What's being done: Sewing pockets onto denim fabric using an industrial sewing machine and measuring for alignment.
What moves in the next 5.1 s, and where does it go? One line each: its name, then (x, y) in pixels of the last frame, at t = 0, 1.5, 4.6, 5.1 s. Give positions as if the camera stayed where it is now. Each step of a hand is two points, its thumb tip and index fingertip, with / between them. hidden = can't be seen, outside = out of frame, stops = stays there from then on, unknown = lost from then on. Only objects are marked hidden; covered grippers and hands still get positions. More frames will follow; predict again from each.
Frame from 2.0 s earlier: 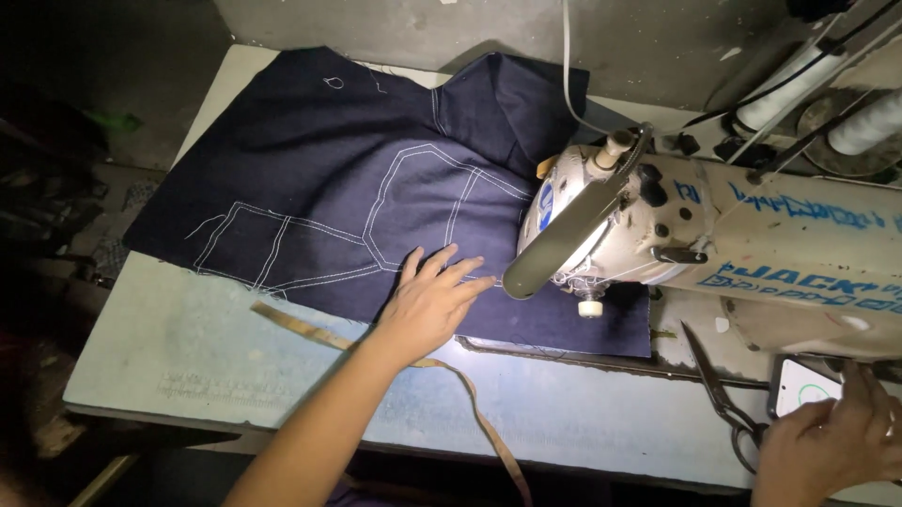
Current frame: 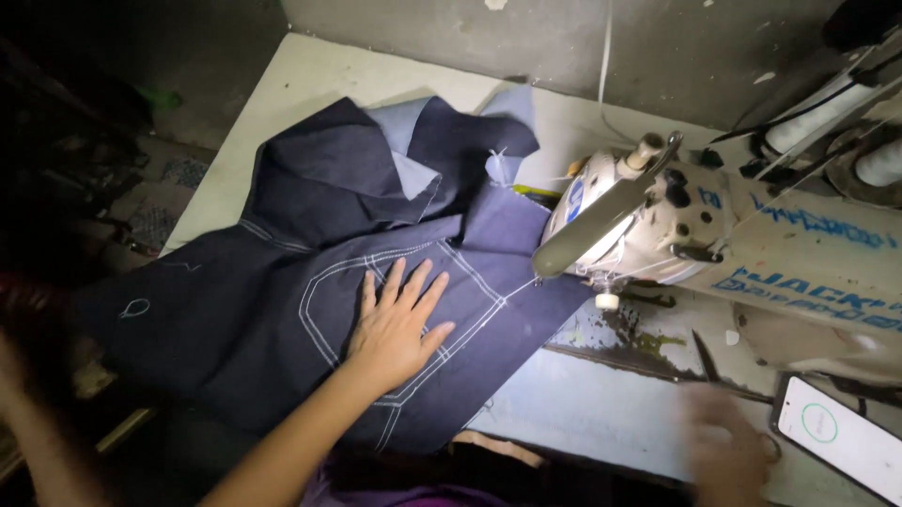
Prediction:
dark denim garment piece with stitched pocket: (345, 289) (362, 278) stops
tan measuring tape: (500, 446) (486, 381) outside hidden
left hand: (451, 328)/(444, 278) (345, 307)/(366, 299) (4, 401)/outside unknown

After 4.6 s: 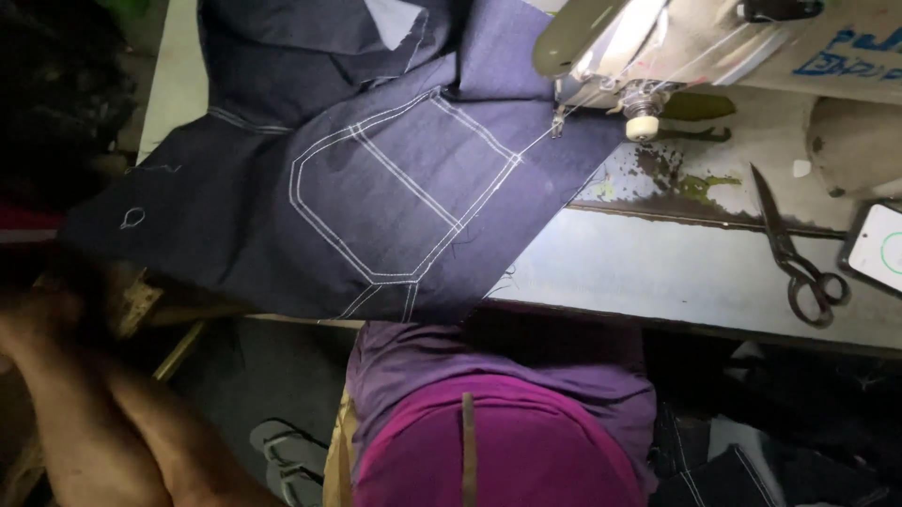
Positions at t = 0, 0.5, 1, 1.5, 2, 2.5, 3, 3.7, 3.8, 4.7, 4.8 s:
large metal scissors: (789, 256) (789, 256) (789, 256) (774, 218) (676, 214) (607, 185) (602, 186) (592, 179) (594, 179) (610, 169) (607, 163)

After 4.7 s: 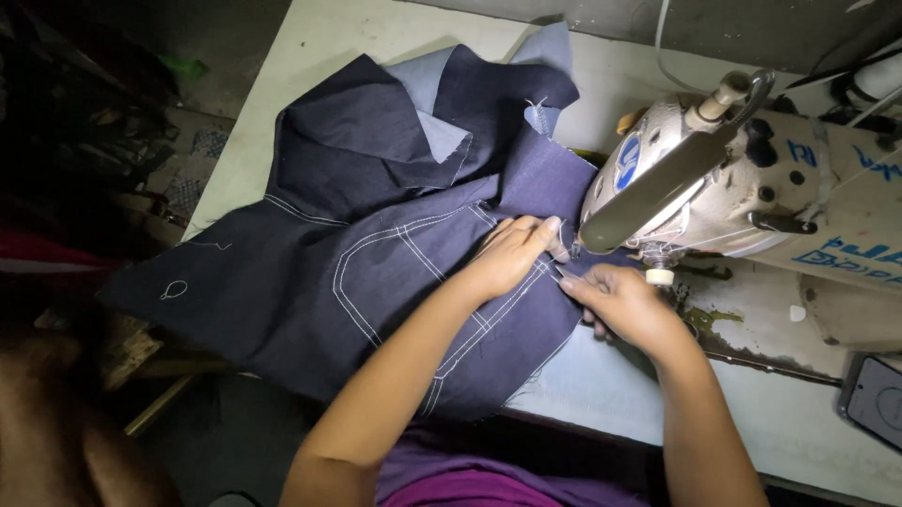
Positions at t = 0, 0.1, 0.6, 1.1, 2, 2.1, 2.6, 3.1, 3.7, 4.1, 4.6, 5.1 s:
dark denim garment piece with stitched pocket: (392, 239) (390, 238) (391, 240) (391, 240) (386, 250) (388, 250) (389, 248) (394, 266) (401, 272) (402, 270) (403, 267) (364, 242)
large metal scissors: (620, 299) (618, 294) (613, 293) (612, 293) (643, 313) (635, 314) (624, 314) (650, 379) (653, 387) (658, 382) (688, 347) (679, 387)
left hand: (559, 217)/(566, 254) (557, 218)/(564, 254) (551, 214)/(564, 251) (547, 216)/(556, 248) (505, 258)/(527, 243) (505, 258)/(527, 243) (506, 257)/(527, 241) (505, 305)/(511, 293) (512, 357)/(514, 358) (500, 354)/(505, 345) (577, 427)/(583, 337) (484, 313)/(502, 289)
right hand: (566, 287)/(575, 301) (557, 280)/(570, 295) (555, 275)/(567, 294) (548, 272)/(563, 294) (572, 289)/(585, 291) (570, 289)/(583, 287) (551, 292)/(566, 293) (570, 345)/(576, 306) (572, 352)/(580, 313) (603, 331)/(595, 322) (658, 309)/(655, 341) (621, 355)/(611, 360)

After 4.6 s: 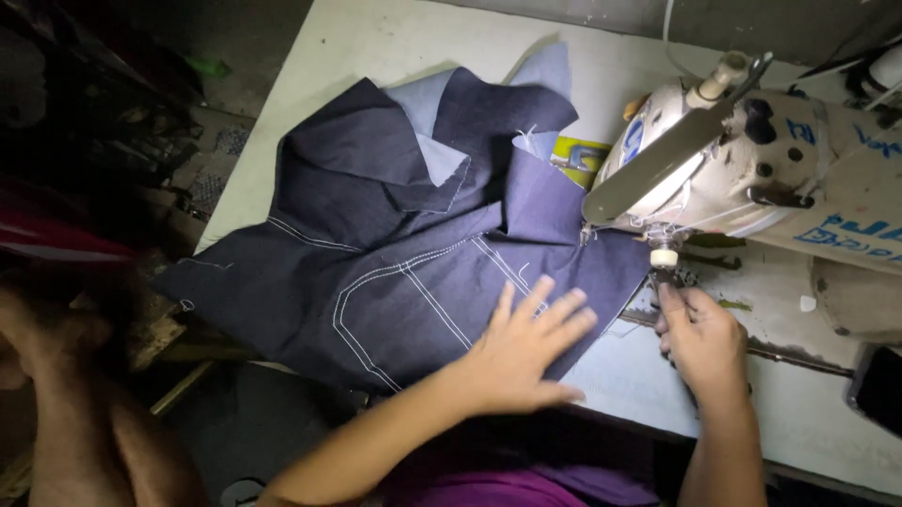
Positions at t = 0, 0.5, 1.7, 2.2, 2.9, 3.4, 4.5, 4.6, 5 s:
dark denim garment piece with stitched pocket: (416, 246) (377, 225) (389, 237) (390, 235) (444, 260) (422, 269) (429, 254) stops
large metal scissors: (693, 327) (683, 365) (579, 324) (595, 301) (744, 370) (744, 370) (740, 356) (742, 357) (543, 366)
left hand: (581, 399)/(588, 314) (493, 291)/(510, 269) (459, 284)/(476, 275) (487, 283)/(511, 269) (410, 242)/(421, 239) (343, 239)/(338, 235) (444, 256)/(439, 256) (479, 305)/(458, 296) (453, 283)/(454, 285)
right hand: (663, 290)/(661, 321) (626, 333)/(616, 339) (524, 309)/(533, 317) (543, 271)/(557, 281) (734, 293)/(728, 289) (627, 298)/(636, 271) (719, 341)/(737, 320) (720, 339)/(735, 327) (505, 348)/(524, 368)

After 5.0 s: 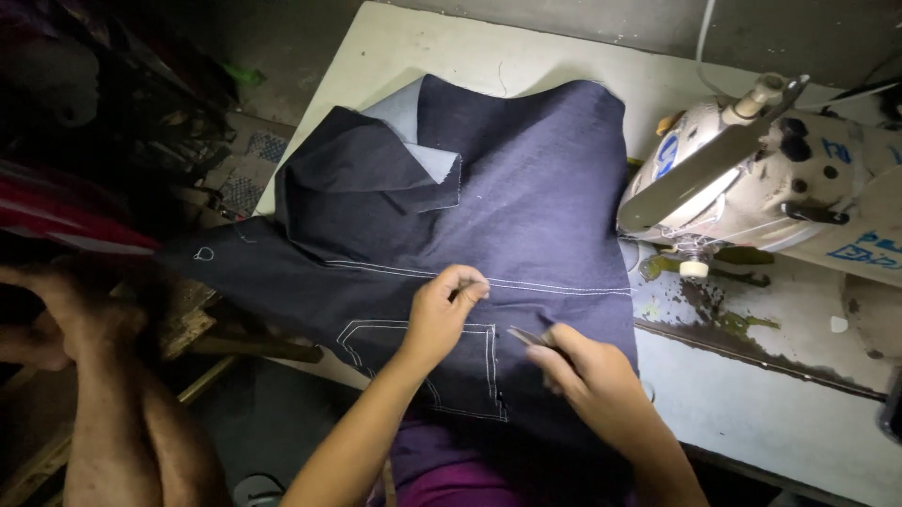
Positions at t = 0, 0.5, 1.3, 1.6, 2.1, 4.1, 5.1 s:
dark denim garment piece with stitched pocket: (462, 261) (462, 261) (435, 247) (462, 240) (481, 243) (459, 244) (459, 244)
tan measuring tape: (385, 469) (385, 469) hidden hidden hidden outside (574, 331)
large metal scissors: (578, 369) (590, 340) (818, 393) stops
left hand: (486, 287)/(487, 290) (451, 289)/(452, 298) (406, 212)/(407, 186) (493, 187)/(494, 161) (487, 189)/(503, 173) (469, 400)/(493, 366) (522, 303)/(526, 302)
right hand: (537, 352)/(555, 372) (547, 314)/(557, 319) (586, 285)/(584, 263) (661, 302)/(659, 278) (779, 392)/(790, 349) outside/(574, 492) (591, 342)/(592, 339)

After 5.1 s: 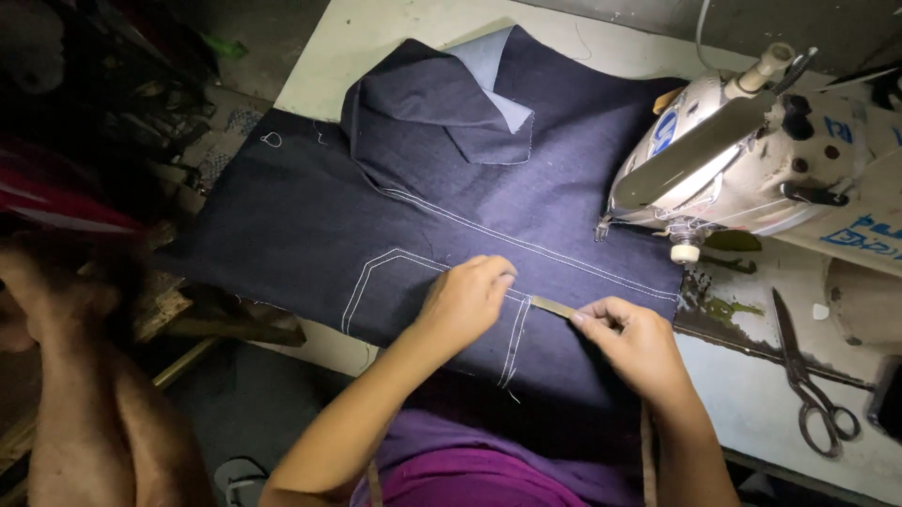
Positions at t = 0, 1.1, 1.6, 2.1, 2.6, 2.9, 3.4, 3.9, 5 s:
tan measuring tape: (561, 311) (551, 308) (553, 302) (615, 318) (630, 324) (631, 323) (630, 324) (620, 321) (633, 309)
left hand: (509, 282)/(513, 282) (546, 372)/(548, 327) (556, 375)/(546, 314) (568, 364)/(558, 298) (572, 360)/(562, 297) (571, 356)/(563, 297) (569, 354)/(563, 298) (523, 291)/(522, 239) (588, 362)/(586, 297)
right hand: (577, 322)/(578, 320) (584, 319)/(565, 310) (584, 318)/(566, 301) (661, 327)/(647, 322) (676, 337)/(674, 344) (679, 339)/(672, 339) (680, 342)/(673, 342) (671, 344)/(670, 338) (673, 325)/(673, 323)

